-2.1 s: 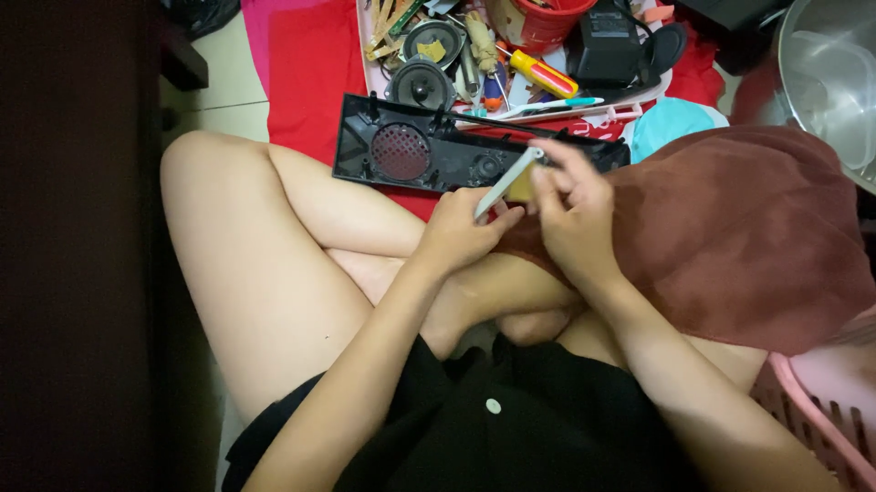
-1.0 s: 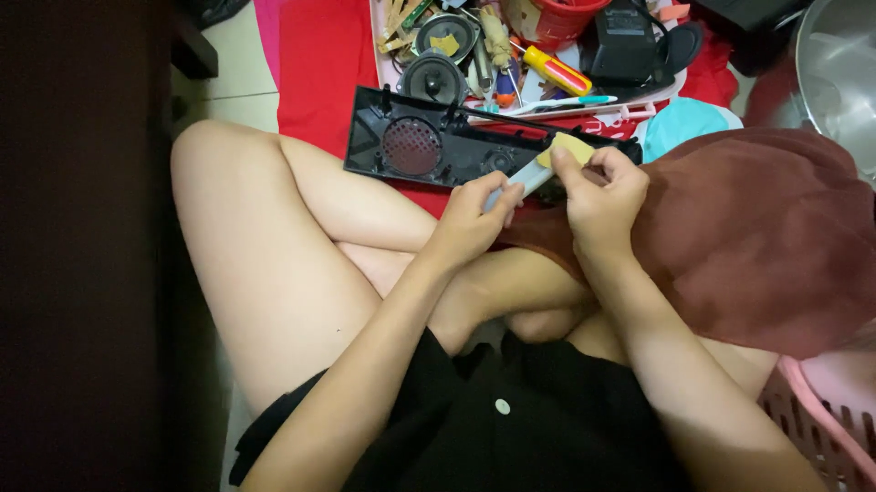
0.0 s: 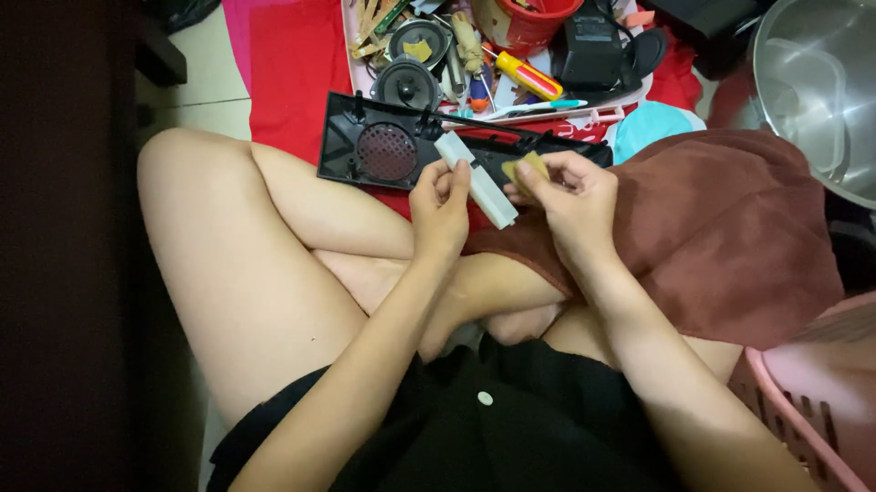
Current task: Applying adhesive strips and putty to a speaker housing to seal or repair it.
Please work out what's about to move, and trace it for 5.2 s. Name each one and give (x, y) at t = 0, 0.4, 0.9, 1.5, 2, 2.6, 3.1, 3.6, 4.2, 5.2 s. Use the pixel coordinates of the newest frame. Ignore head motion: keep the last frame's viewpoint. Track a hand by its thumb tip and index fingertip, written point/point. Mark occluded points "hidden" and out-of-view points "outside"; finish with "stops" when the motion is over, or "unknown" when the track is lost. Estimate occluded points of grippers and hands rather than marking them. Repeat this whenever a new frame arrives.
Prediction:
white plastic strip: (476, 180) (458, 169) (474, 178) (471, 174) (477, 183) (489, 188) (492, 198) (481, 195) (480, 199) (468, 183)
small yellow sheet piece: (526, 169) (497, 190) (484, 210) (483, 209) (497, 187) (490, 201) (520, 171) (507, 172) (507, 167) (512, 153)
left hand: (463, 162)/(461, 161) (448, 152)/(447, 139) (470, 161)/(463, 150) (467, 158)/(458, 155) (471, 163)/(464, 160) (486, 171)/(481, 165) (495, 180)/(491, 173) (478, 173)/(473, 168) (485, 177)/(475, 171) (465, 161)/(458, 160)
right hand: (520, 162)/(528, 163) (493, 188)/(505, 174) (489, 202)/(493, 196) (487, 208)/(486, 181) (507, 185)/(524, 168) (492, 187)/(517, 167) (531, 158)/(556, 150) (510, 166)/(527, 166) (506, 160)/(520, 162) (516, 149)/(530, 149)

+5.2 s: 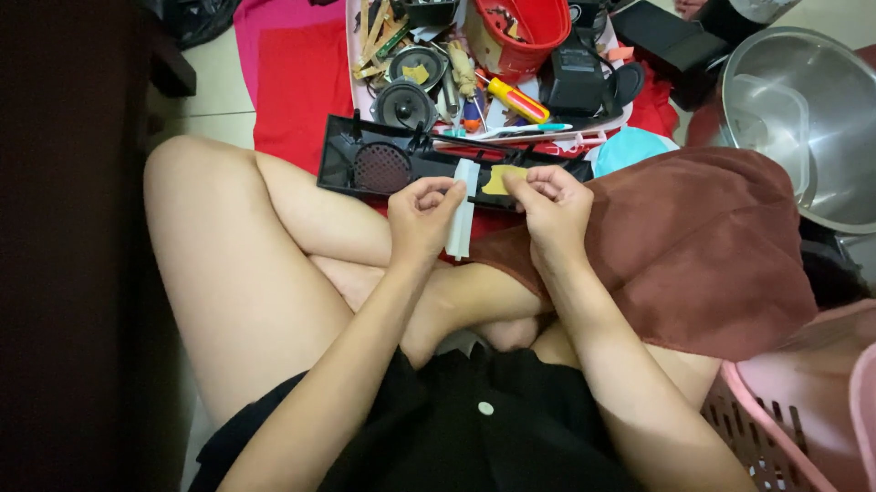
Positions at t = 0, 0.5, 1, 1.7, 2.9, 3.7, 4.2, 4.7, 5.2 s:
white plastic strip: (463, 208) (476, 221) (470, 217) (469, 220) (463, 207) (471, 207) (470, 215) (457, 206) (465, 209)
small yellow sheet piece: (504, 180) (493, 189) (508, 192) (483, 197) (499, 173) (485, 186) (481, 194) (497, 190) (476, 205)
left hand: (460, 186)/(454, 186) (478, 196)/(469, 197) (467, 196)/(460, 196) (472, 197)/(463, 198) (460, 186)/(453, 189) (471, 188)/(465, 188) (469, 195)/(463, 194) (449, 188)/(443, 187) (459, 190)/(457, 190)
right hand: (507, 177)/(520, 177) (488, 184)/(499, 184) (513, 187)/(523, 183) (478, 194)/(491, 188) (507, 169)/(516, 167) (479, 184)/(491, 180) (479, 193)/(487, 188) (502, 189)/(516, 182) (472, 206)/(481, 202)

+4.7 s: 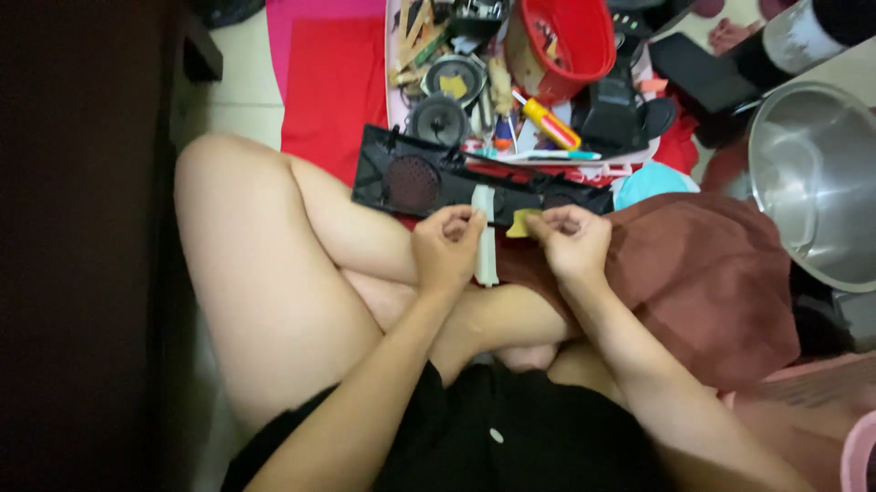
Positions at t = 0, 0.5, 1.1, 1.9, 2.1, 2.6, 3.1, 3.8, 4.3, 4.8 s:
white plastic strip: (485, 236) (492, 240) (486, 239) (482, 237) (484, 235) (483, 236) (481, 243) (479, 239) (469, 233) (517, 257)
small yellow sheet piece: (524, 223) (503, 238) (515, 248) (507, 242) (509, 240) (509, 249) (509, 247) (494, 271) (517, 244) (512, 277)
left hand: (480, 218)/(474, 215) (489, 221)/(486, 219) (480, 219)/(475, 217) (481, 214)/(472, 212) (483, 214)/(474, 212) (482, 215)/(475, 212) (480, 223)/(472, 219) (477, 222)/(470, 215) (460, 210)/(462, 209) (511, 230)/(524, 227)
right hand: (530, 223)/(544, 217) (500, 238)/(508, 235) (522, 247)/(522, 241) (510, 241)/(518, 236) (515, 239)/(524, 235) (515, 250)/(517, 243) (515, 245)/(522, 240) (499, 274)/(505, 266) (525, 245)/(535, 236) (502, 276)/(513, 257)

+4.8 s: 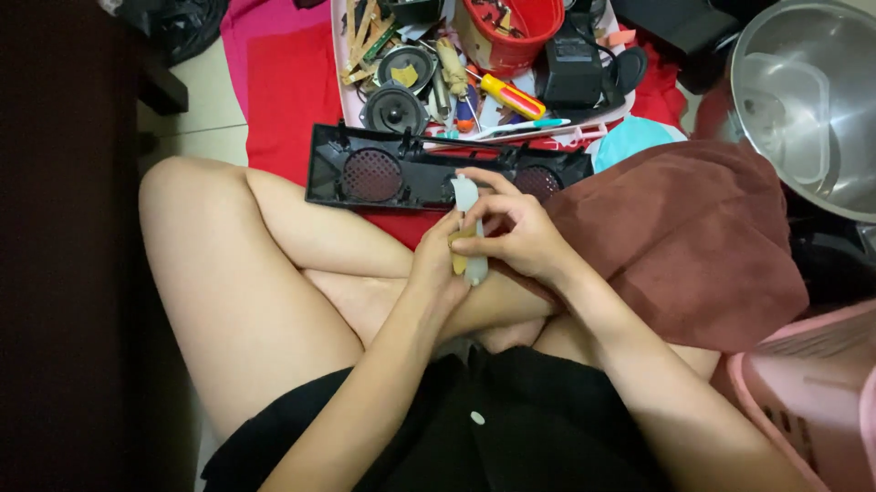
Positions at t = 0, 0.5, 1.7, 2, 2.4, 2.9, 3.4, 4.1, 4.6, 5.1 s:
white plastic strip: (471, 230) (492, 249) (523, 261) (529, 275) (486, 355) (518, 295) (490, 346) (423, 235) (438, 208) (451, 216)
small yellow sheet piece: (463, 250) (497, 204) (625, 205) (698, 273) (730, 399) (624, 285) (669, 361) hidden hidden hidden
brown towel: (671, 246) (671, 246) (671, 246) (671, 246) (675, 298) (658, 297) (634, 312) (689, 323) (729, 374) (685, 386)
left hand: (464, 204)/(478, 199) (498, 226)/(505, 220) (524, 245)/(533, 233) (524, 255)/(528, 250) (492, 357)/(523, 364) (520, 276)/(522, 275) (497, 322)/(506, 336) (416, 222)/(427, 207) (419, 178)/(446, 191) (424, 202)/(439, 212)
right hand: (451, 250)/(461, 229) (486, 199)/(496, 180) (614, 192)/(625, 204) (704, 269)/(721, 267) (800, 414)/(767, 434) (621, 283)/(627, 293) (680, 353)/(691, 378) (470, 261)/(489, 252) (462, 291)/(491, 283) (441, 323)/(467, 318)

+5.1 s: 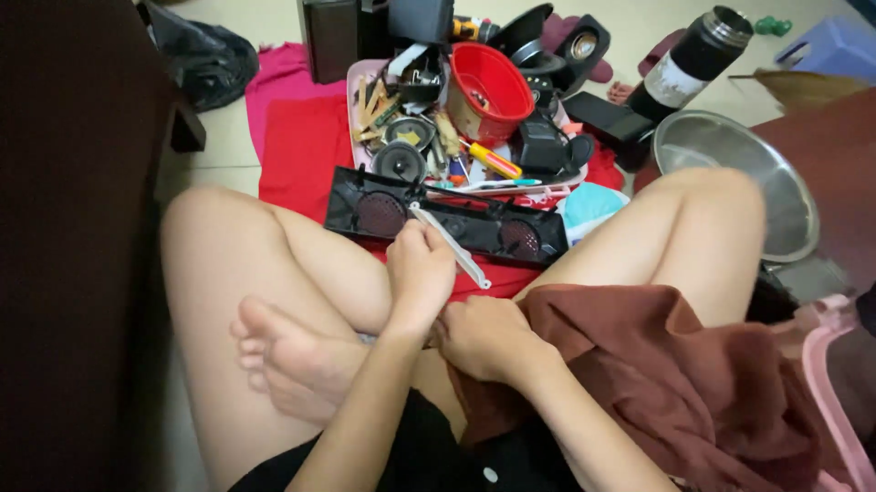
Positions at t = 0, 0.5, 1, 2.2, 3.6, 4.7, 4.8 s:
white plastic strip: (449, 245) (422, 252) (394, 243) (399, 213) (412, 170) (441, 247) (454, 235)
small yellow sheet piece: hidden hidden (435, 294) (444, 237) (297, 168) stops
brown towel: (643, 383) (612, 366) (609, 345) stops
left hand: (429, 230)/(437, 243) (404, 241)/(410, 239) (374, 218)/(399, 226) (432, 224)/(420, 222) (410, 179)/(410, 184) (443, 230)/(438, 234) (448, 239)/(439, 242)
right hand: (442, 332)/(459, 336) (422, 321)/(427, 327) (423, 306)/(433, 310) (447, 242)/(444, 252) (433, 301)/(444, 311) (445, 258)/(448, 244) (459, 245)/(460, 230)

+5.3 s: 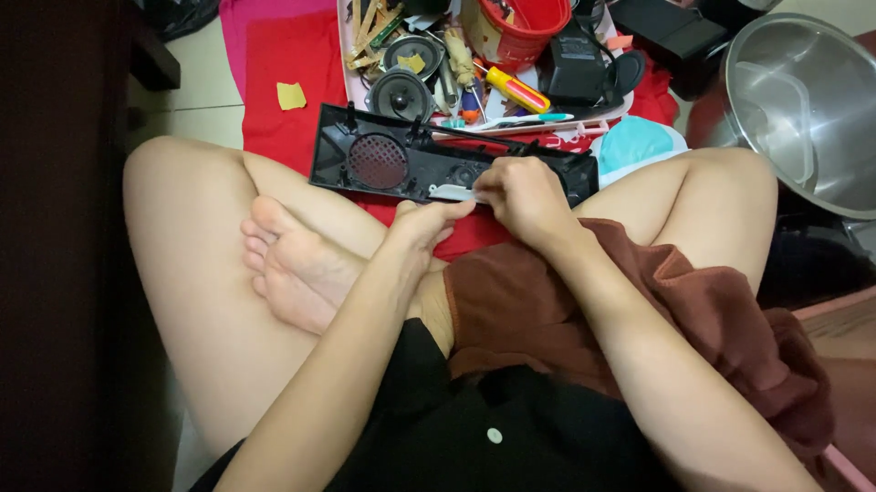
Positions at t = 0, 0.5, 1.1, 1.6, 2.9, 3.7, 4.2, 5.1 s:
white plastic strip: (469, 194) (486, 166) (459, 196) (457, 194) (450, 202) (455, 201) (461, 197) (458, 192)
black speaker housing panel: (452, 163) (449, 164) (454, 166) (450, 167) (445, 163) (430, 168) (439, 162) (439, 157)
left hand: (466, 198)/(432, 203) (459, 216)/(429, 208) (458, 185)/(426, 196) (443, 178)/(423, 196) (435, 191)/(425, 207) (437, 180)/(425, 202) (448, 184)/(438, 208) (446, 179)/(432, 202)
right hand: (483, 194)/(479, 192) (496, 171)/(497, 125) (478, 196)/(473, 198) (477, 193)/(472, 197) (460, 206)/(459, 195) (454, 155)/(460, 146) outside outside

